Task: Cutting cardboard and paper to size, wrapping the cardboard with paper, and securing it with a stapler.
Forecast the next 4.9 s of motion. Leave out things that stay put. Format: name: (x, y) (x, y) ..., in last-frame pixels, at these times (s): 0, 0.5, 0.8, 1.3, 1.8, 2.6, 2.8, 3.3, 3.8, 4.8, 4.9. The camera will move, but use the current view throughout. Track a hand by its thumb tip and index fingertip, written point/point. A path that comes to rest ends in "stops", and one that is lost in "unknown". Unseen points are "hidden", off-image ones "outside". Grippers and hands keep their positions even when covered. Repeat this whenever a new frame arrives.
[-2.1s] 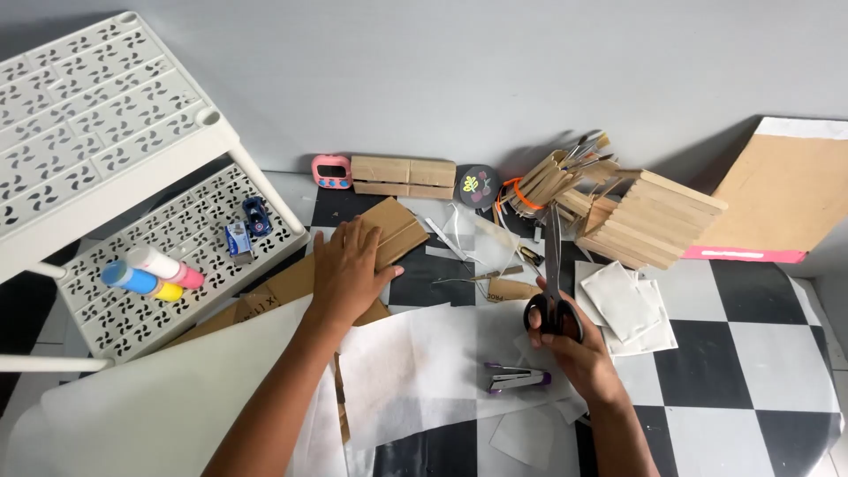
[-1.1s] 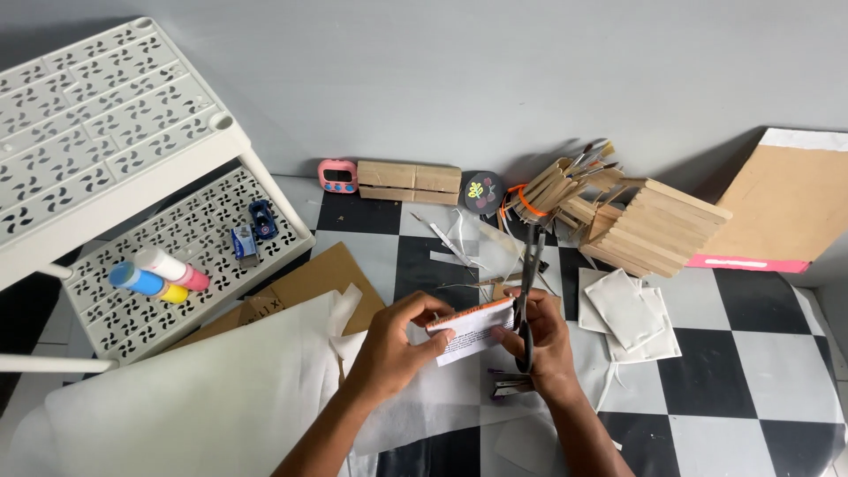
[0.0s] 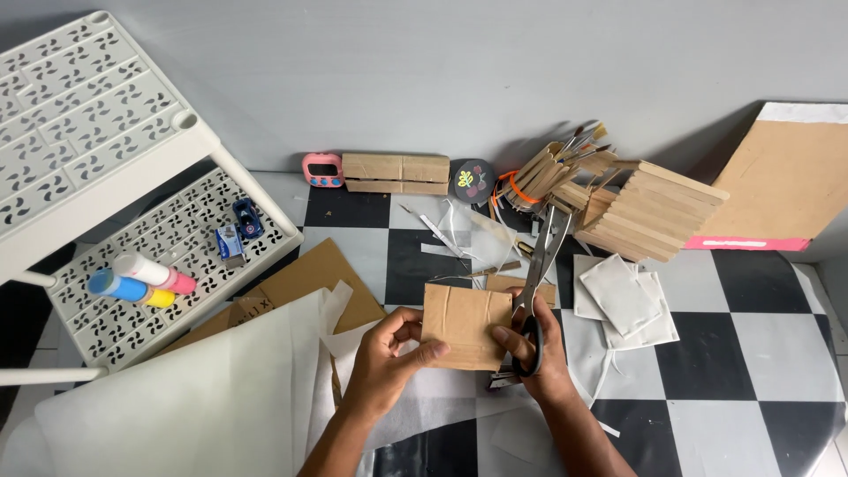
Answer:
black-handled scissors: (533, 288) (538, 288) (534, 285) (534, 287) (535, 288) (523, 293) (522, 295) (507, 303) (533, 293) (473, 337) (470, 336)
small cardboard piece with a white label on its back: (466, 326) (471, 344) (449, 315) (462, 329) (467, 330) (455, 323) (450, 318) (426, 281) (455, 311) (390, 261) (398, 264)
left hand: (446, 354)/(438, 327) (445, 353)/(453, 347) (429, 342)/(429, 329) (457, 365)/(459, 341) (467, 370)/(466, 355) (471, 364)/(471, 357) (466, 359)/(468, 351) (436, 323)/(435, 309) (445, 342)/(451, 331) (401, 279)/(401, 270) (409, 282)/(408, 279)
right hand: (495, 335)/(505, 295) (500, 333)/(507, 296) (494, 330)/(505, 296) (493, 331)/(504, 295) (495, 326)/(507, 290) (485, 336)/(491, 302) (484, 338)/(492, 301) (498, 369)/(479, 308) (489, 336)/(502, 302) (470, 403)/(447, 344) (465, 404)/(445, 342)

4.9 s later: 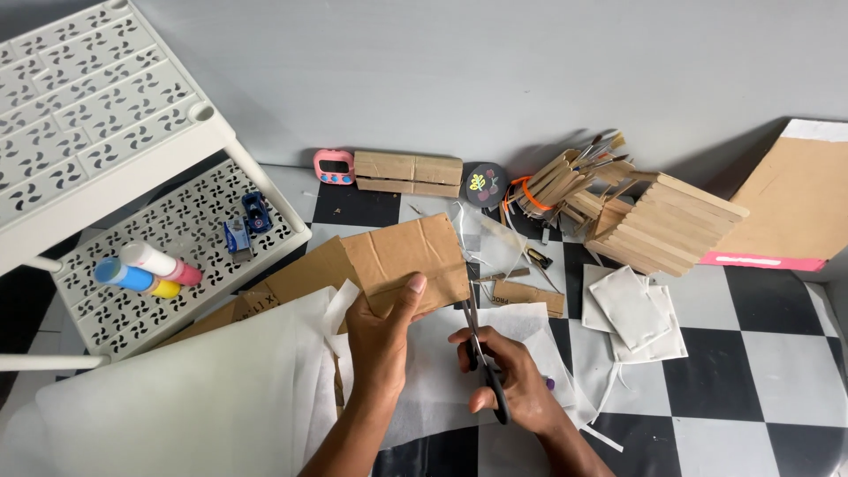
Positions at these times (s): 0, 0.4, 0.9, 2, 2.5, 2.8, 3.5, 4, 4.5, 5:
black-handled scissors: (477, 342) (478, 337) (479, 333) (480, 335) (484, 333) (483, 332) (484, 334) (487, 334) (490, 333) (499, 319)
small cardboard piece with a white label on its back: (407, 266) (415, 275) (414, 275) (419, 283) (427, 291) (425, 288) (426, 295) (431, 300) (437, 309) (441, 313)
left hand: (418, 285)/(416, 282) (429, 296)/(434, 300) (430, 295)/(431, 315) (434, 301)/(430, 308) (440, 308)/(436, 309) (438, 308)/(436, 309) (439, 301)/(437, 315) (446, 307)/(446, 325) (451, 316)/(444, 336) (455, 321)/(453, 332)
right hand: (470, 411)/(451, 346) (471, 401)/(453, 343) (467, 390)/(454, 345) (462, 392)/(461, 349) (457, 386)/(464, 346) (461, 385)/(463, 346) (461, 387)/(463, 348) (465, 384)/(471, 355) (467, 386)/(471, 352) (483, 376)/(482, 345)

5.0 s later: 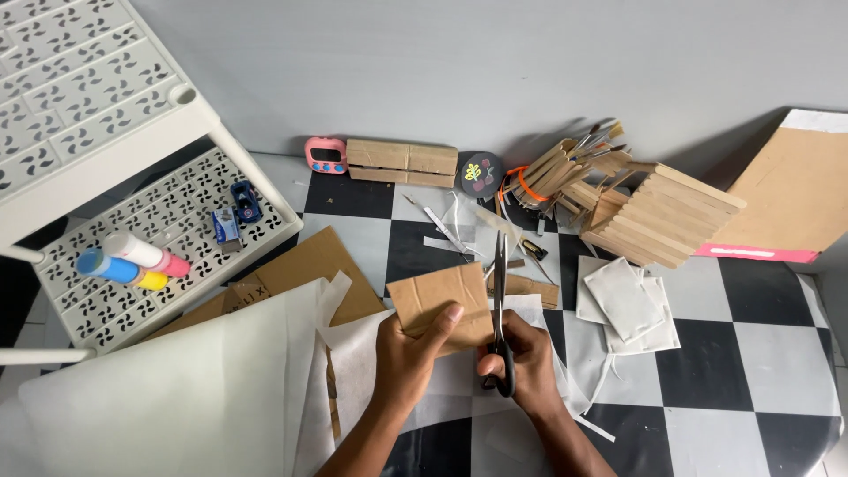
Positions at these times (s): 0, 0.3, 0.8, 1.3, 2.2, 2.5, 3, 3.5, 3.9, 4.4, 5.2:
black-handled scissors: (498, 314) (538, 300) (550, 294) (542, 292) (548, 294) (490, 317) (481, 325) stops
small cardboard piece with a white label on its back: (440, 307) (451, 308) (467, 312) (474, 314) (464, 320) (411, 255) (422, 255) (425, 258) stops
left hand: (454, 316)/(451, 326) (450, 323)/(463, 339) (447, 343)/(458, 345) (441, 344)/(470, 354) (462, 368)/(465, 361) (435, 297)/(437, 291) (454, 296)/(455, 292) (456, 299)/(458, 293) (457, 300)/(459, 294) (457, 298)/(457, 292) (459, 302)/(458, 299)
right hand: (481, 371)/(480, 340) (489, 333)/(503, 303) (506, 327)/(518, 295) (504, 324)/(510, 292) (500, 325)/(509, 291) (482, 383)/(460, 324) (474, 383)/(448, 331) (472, 385)/(448, 336) (466, 381)/(450, 336) (459, 377)/(450, 337) (458, 372)/(456, 334)

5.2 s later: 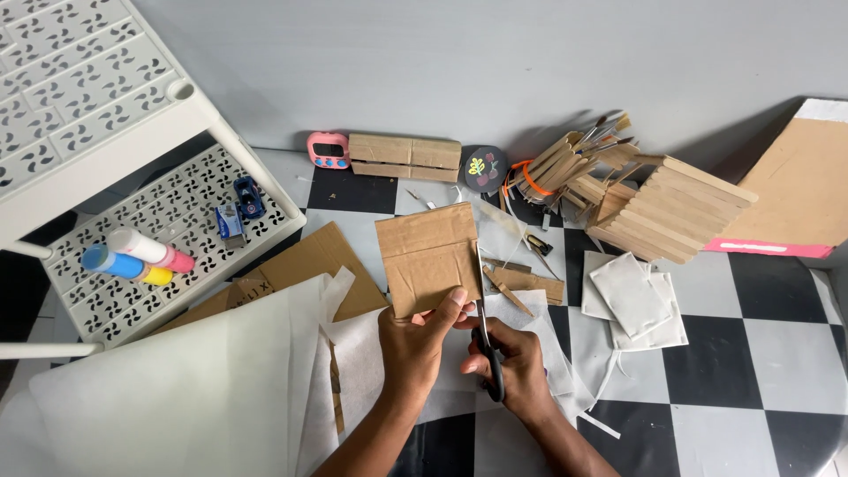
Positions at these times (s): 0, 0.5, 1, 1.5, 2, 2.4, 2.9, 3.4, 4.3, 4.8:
black-handled scissors: (484, 321) (487, 323) (488, 323) (494, 321) (510, 305) (536, 292) (544, 296) (544, 295) (475, 330) (476, 327)
small cardboard piece with a white label on its back: (429, 260) (434, 263) (438, 270) (446, 277) (463, 294) (448, 310) (462, 306) (459, 300) (421, 271) (421, 268)
left hand: (462, 300)/(461, 297) (465, 290)/(461, 287) (463, 297)/(464, 298) (470, 305)/(467, 312) (480, 325)/(476, 322) (446, 351)/(448, 333) (452, 344)/(458, 333) (469, 342)/(469, 327) (444, 312)/(439, 299) (446, 308)/(441, 296)
right hand: (461, 370)/(459, 332) (457, 375)/(457, 332) (460, 374)/(460, 335) (467, 368)/(467, 337) (486, 350)/(489, 333) (493, 353)/(496, 298) (497, 331)/(504, 304) (494, 332)/(502, 305) (466, 397)/(446, 338) (452, 379)/(451, 340)

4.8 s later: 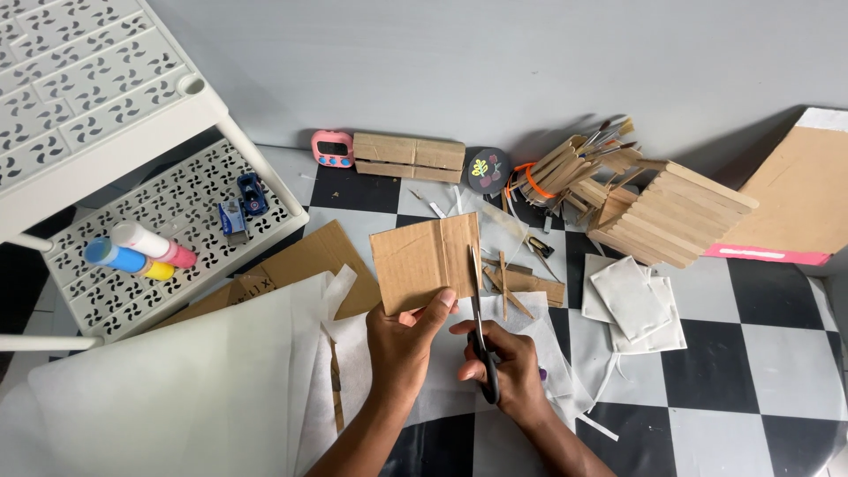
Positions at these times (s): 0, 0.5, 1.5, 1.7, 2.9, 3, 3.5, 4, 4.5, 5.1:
black-handled scissors: (478, 323) (487, 321) (499, 311) (508, 303) (548, 288) (550, 288) (664, 280) (664, 287) (694, 320) (551, 287)
small cardboard piece with a white label on its back: (425, 264) (442, 270) (454, 287) (449, 294) (454, 322) (454, 320) (445, 310) (459, 325) (466, 327) (444, 333)
stapled white paper pouch: (629, 297) (629, 297) (629, 297) (629, 297) (629, 297) (629, 297) (630, 285) (632, 284) (631, 309) (472, 304)
left hand: (450, 304)/(445, 292) (463, 300)/(461, 301) (475, 316)/(473, 313) (473, 326)/(468, 316) (449, 367)/(450, 363) (450, 357)/(445, 356) (435, 339)/(435, 325) (445, 352)/(435, 302) (444, 342)/(445, 297) (431, 323)/(437, 289)
right hand: (454, 374)/(454, 336) (465, 373)/(458, 333) (471, 356)/(478, 339) (482, 353)/(482, 315) (500, 317)/(511, 284) (501, 316)/(512, 283) (611, 313)/(682, 282) (617, 311)/(676, 295) (657, 326)/(692, 302) (509, 314)/(528, 286)

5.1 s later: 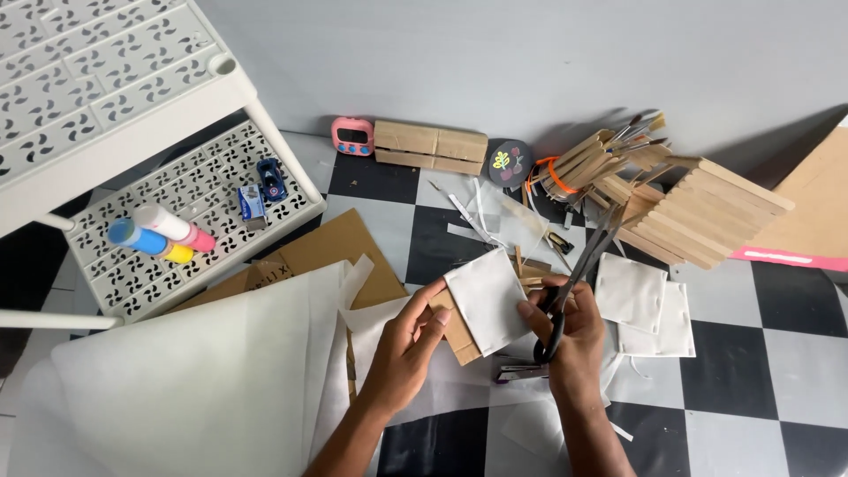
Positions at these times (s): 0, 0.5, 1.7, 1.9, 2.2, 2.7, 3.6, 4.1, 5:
black-handled scissors: (568, 285) (554, 293) (561, 302) (564, 300) (606, 300) (719, 282) (538, 282) (510, 274) (489, 309)
small cardboard piece with a white label on its back: (458, 330) (456, 336) (454, 291) (452, 292) (455, 295) (446, 306) (472, 304) (502, 324) (411, 273)
stapled white paper pouch: (489, 301) (479, 304) (496, 293) (497, 294) (532, 285) (626, 304) stops
left hand: (446, 319)/(452, 285) (448, 318)/(451, 287) (455, 326)/(439, 296) (453, 326)/(438, 298) (428, 317)/(418, 291) (436, 318)/(417, 290) (450, 327)/(466, 326) (504, 341)/(492, 278) (437, 286)/(428, 269)
right hand: (524, 311)/(544, 284) (509, 317)/(534, 286) (513, 321)/(534, 295) (515, 323)/(532, 296) (556, 314)/(576, 290) (678, 299)/(729, 279) (499, 310)/(508, 282) (492, 329)/(484, 297) (475, 370)/(467, 312)

